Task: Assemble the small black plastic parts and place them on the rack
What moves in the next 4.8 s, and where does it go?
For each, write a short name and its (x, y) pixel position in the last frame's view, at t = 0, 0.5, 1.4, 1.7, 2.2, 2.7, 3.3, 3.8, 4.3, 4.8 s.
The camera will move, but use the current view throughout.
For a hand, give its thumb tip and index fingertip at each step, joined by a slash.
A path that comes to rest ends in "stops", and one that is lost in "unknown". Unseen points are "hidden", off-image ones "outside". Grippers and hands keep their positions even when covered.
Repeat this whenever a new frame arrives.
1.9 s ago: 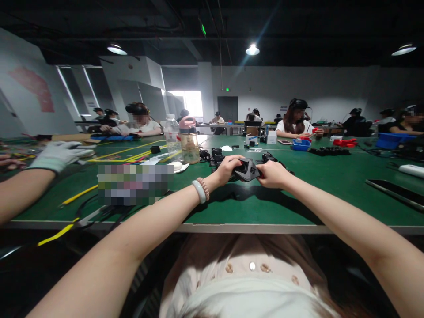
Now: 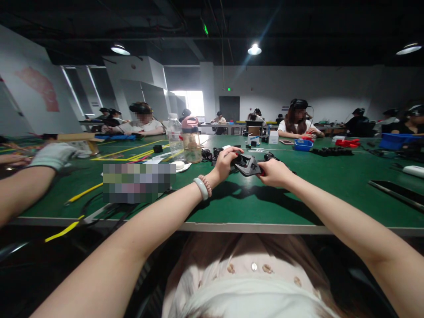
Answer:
small black plastic connector: (240, 161) (242, 165) (245, 169) (244, 170) (244, 165) (241, 163) (242, 163) (242, 164) (242, 162) (235, 156)
left hand: (237, 155)/(244, 155) (241, 160)/(251, 158) (244, 166)/(255, 161) (245, 167)/(256, 161) (242, 162)/(253, 158) (238, 158)/(248, 157) (239, 157)/(249, 157) (239, 158)/(249, 158) (239, 157)/(246, 155) (233, 151)/(241, 151)
right hand: (260, 175)/(261, 175) (269, 171)/(269, 165) (266, 175)/(264, 169) (266, 176)/(263, 171) (262, 178)/(261, 174) (256, 182)/(258, 182) (257, 182)/(258, 182) (256, 182)/(259, 183) (258, 179)/(259, 179) (264, 173)/(264, 174)

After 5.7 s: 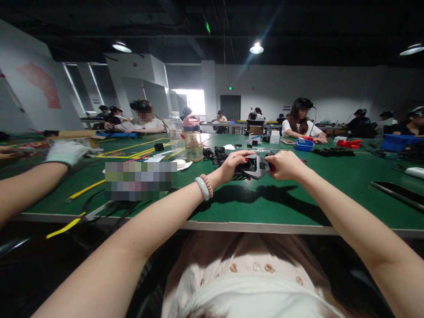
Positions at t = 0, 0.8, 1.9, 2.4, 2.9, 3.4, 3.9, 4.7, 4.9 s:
adjustable wrench with red and black handle: (262, 166) (260, 170) (254, 169) stops
left hand: (246, 161)/(258, 156) (247, 165)/(259, 159) (243, 157)/(252, 152) (241, 156)/(249, 150) stops
right hand: (272, 172)/(271, 167) (268, 175)/(267, 172) (260, 177)/(259, 176) (255, 178)/(256, 179) stops

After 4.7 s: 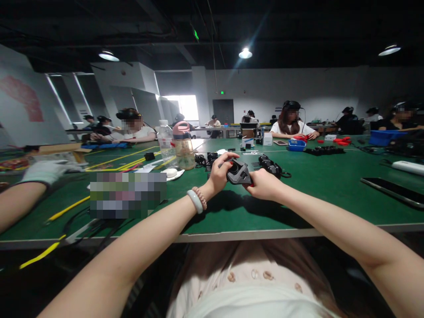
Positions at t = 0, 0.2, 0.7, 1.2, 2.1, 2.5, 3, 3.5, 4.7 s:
adjustable wrench with red and black handle: (245, 177) (244, 177) (244, 176) (246, 176) (249, 177) (252, 177) stops
small black plastic connector: (233, 168) (233, 168) (233, 168) (235, 168) (237, 171) (241, 171) stops
left hand: (231, 165)/(239, 159) (230, 165)/(239, 160) (230, 165)/(238, 160) (231, 166)/(238, 160) (233, 166)/(240, 161) (236, 168)/(243, 163) (236, 168)/(243, 164) stops
right hand: (247, 186)/(250, 186) (246, 186)/(249, 187) (247, 185)/(249, 187) (249, 184)/(250, 184) (254, 184)/(254, 184) (256, 184)/(257, 184) (256, 185)/(257, 185) stops

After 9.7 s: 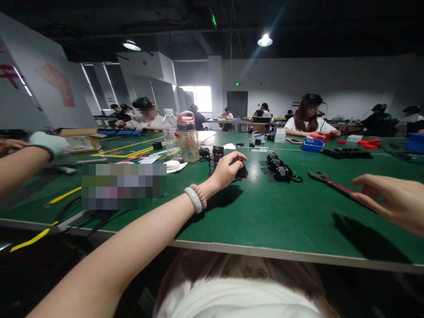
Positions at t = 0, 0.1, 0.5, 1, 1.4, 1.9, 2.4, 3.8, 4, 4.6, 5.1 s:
adjustable wrench with red and black handle: (337, 186) (337, 186) (331, 182) (332, 134) (286, 180) (278, 183) (278, 186) (268, 191) stops
small black plastic connector: (241, 171) (241, 171) (240, 172) (238, 171) (240, 171) (245, 179) stops
left hand: (242, 165)/(248, 161) (242, 165)/(247, 162) (241, 166)/(246, 163) (239, 164)/(244, 160) (240, 164)/(246, 159) (250, 172)/(259, 166) (246, 164)/(260, 164) (248, 166)/(263, 168) (247, 165)/(263, 170) stops

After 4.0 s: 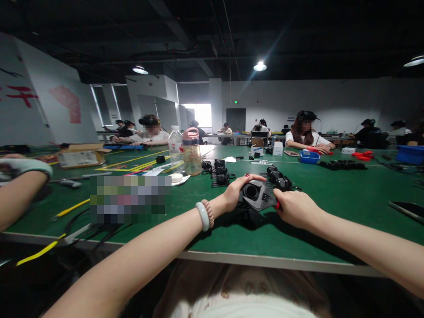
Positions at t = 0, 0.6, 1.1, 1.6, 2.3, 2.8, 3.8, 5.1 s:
adjustable wrench with red and black handle: (271, 200) (269, 200) (269, 198) (285, 185) (313, 179) (314, 184) (312, 184) (312, 179)
small black plastic connector: (250, 192) (250, 190) (250, 189) (241, 184) (241, 186) (242, 188) (242, 187) (241, 183)
left hand: (250, 176)/(265, 180) (247, 176)/(263, 182) (249, 176)/(262, 182) (242, 170)/(251, 177) (251, 190)/(247, 183) (255, 199)/(249, 184) (254, 201)/(248, 183) (253, 193)/(246, 179)
right hand: (279, 207)/(278, 201) (277, 207)/(275, 201) (276, 204)/(276, 200) (290, 192)/(291, 189) (311, 186)/(320, 185) (309, 189)/(321, 189) (309, 189)/(319, 190) (311, 188)/(321, 194)

